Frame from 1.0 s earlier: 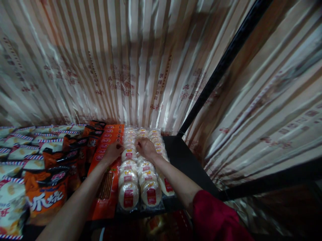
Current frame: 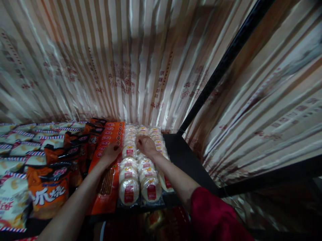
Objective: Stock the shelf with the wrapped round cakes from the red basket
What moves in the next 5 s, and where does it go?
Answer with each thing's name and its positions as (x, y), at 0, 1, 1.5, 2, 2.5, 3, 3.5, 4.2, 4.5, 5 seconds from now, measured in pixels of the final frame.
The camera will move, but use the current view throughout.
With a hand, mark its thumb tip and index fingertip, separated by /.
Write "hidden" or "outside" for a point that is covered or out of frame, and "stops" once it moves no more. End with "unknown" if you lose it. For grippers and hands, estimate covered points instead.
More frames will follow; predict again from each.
left hand: (121, 148)/(120, 153) (124, 153)/(124, 153) (124, 151)/(124, 152) (124, 148)/(124, 150) (121, 150)/(121, 151) (121, 149)/(121, 150) (123, 160)/(122, 162) (123, 161)/(123, 161) (125, 159)/(124, 160) (124, 157)/(125, 157)
right hand: (139, 142)/(137, 143) (139, 143)/(136, 142) (135, 148)/(136, 149) (138, 149)/(138, 151) (138, 149)/(138, 151) (138, 149)/(138, 151) (138, 149)/(137, 150) (137, 148)/(136, 148) (135, 153)/(134, 153) (135, 157)/(135, 157)

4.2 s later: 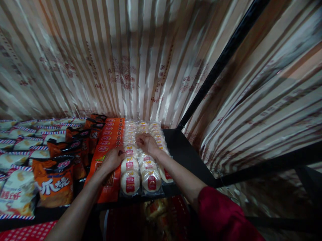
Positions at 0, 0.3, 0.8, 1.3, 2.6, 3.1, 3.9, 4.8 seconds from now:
left hand: (125, 154)/(125, 155) (126, 153)/(125, 154) (125, 151)/(126, 151) (123, 153)/(122, 153) (124, 152)/(123, 152) (122, 157)/(121, 159) (123, 169)/(123, 169) (125, 181)/(127, 172)
right hand: (138, 143)/(137, 142) (136, 146)/(135, 147) (136, 150)/(136, 150) (136, 150)/(137, 151) (138, 158)/(140, 159) (137, 158)/(139, 159) (137, 158)/(138, 159) (132, 191)/(132, 173)

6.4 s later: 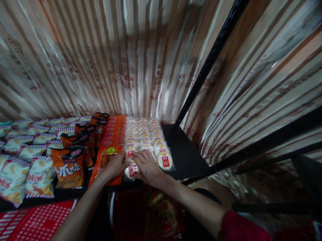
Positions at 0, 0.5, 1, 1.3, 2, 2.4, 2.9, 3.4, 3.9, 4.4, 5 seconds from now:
wrapped round white cake with red label: (132, 170) (131, 165) stops
left hand: (129, 163)/(127, 161) (127, 159)/(126, 157) (126, 153)/(126, 152) (126, 153)/(126, 153) (126, 151)/(127, 147) (137, 138)/(138, 140) (140, 121)/(141, 122) (140, 117)/(141, 118) (139, 117)/(139, 119) (139, 117)/(139, 118) (140, 120)/(140, 122)
right hand: (132, 177)/(131, 159) (135, 155)/(134, 155) (135, 152)/(135, 153) (135, 152)/(135, 152) (135, 150)/(135, 151) (144, 137)/(143, 138) (151, 121)/(148, 122) (149, 117)/(147, 119) (148, 117)/(148, 118) (148, 117)/(147, 118) (148, 119)/(146, 121)

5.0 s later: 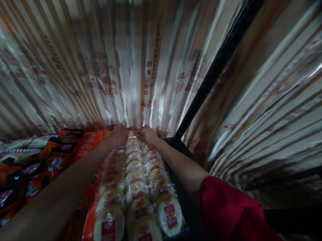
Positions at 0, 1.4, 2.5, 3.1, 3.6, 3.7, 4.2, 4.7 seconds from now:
right hand: (138, 135)/(135, 137) (138, 133)/(138, 134) (137, 141)/(137, 142) (138, 139)/(137, 140) (138, 140)/(137, 141) (138, 142)/(137, 144) (137, 150)/(136, 150) (137, 148)/(137, 150)

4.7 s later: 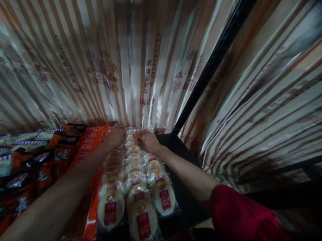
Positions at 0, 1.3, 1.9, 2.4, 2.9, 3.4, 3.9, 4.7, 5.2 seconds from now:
left hand: (125, 134)/(125, 136) (127, 139)/(126, 141) (126, 139)/(125, 141) (126, 139)/(126, 142) (127, 140)/(126, 142) (129, 145)/(128, 148) (131, 147)/(130, 149) (129, 149)/(131, 149) (131, 149)/(131, 152)
right hand: (137, 142)/(136, 144) (137, 142)/(136, 144) (136, 152)/(136, 153) (137, 150)/(136, 150) (137, 147)/(135, 148) (137, 146)/(135, 148) (137, 145)/(137, 150) (132, 147)/(134, 151) (133, 148)/(131, 148)

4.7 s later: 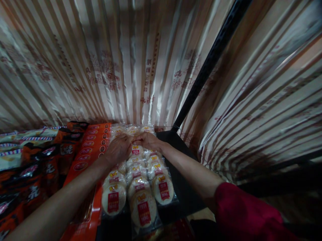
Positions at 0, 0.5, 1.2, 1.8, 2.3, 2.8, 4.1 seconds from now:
left hand: (130, 145)/(132, 145) (132, 145)/(132, 147) (129, 141)/(131, 143) (130, 141)/(131, 142) (129, 141)/(130, 140) (130, 142)/(130, 145) (127, 151)/(128, 153)
right hand: (133, 143)/(135, 147) (134, 144)/(132, 144) (138, 141)/(134, 141) (139, 141)/(137, 140) (139, 139)/(136, 139) (139, 139)/(136, 139) (139, 150)/(138, 152)

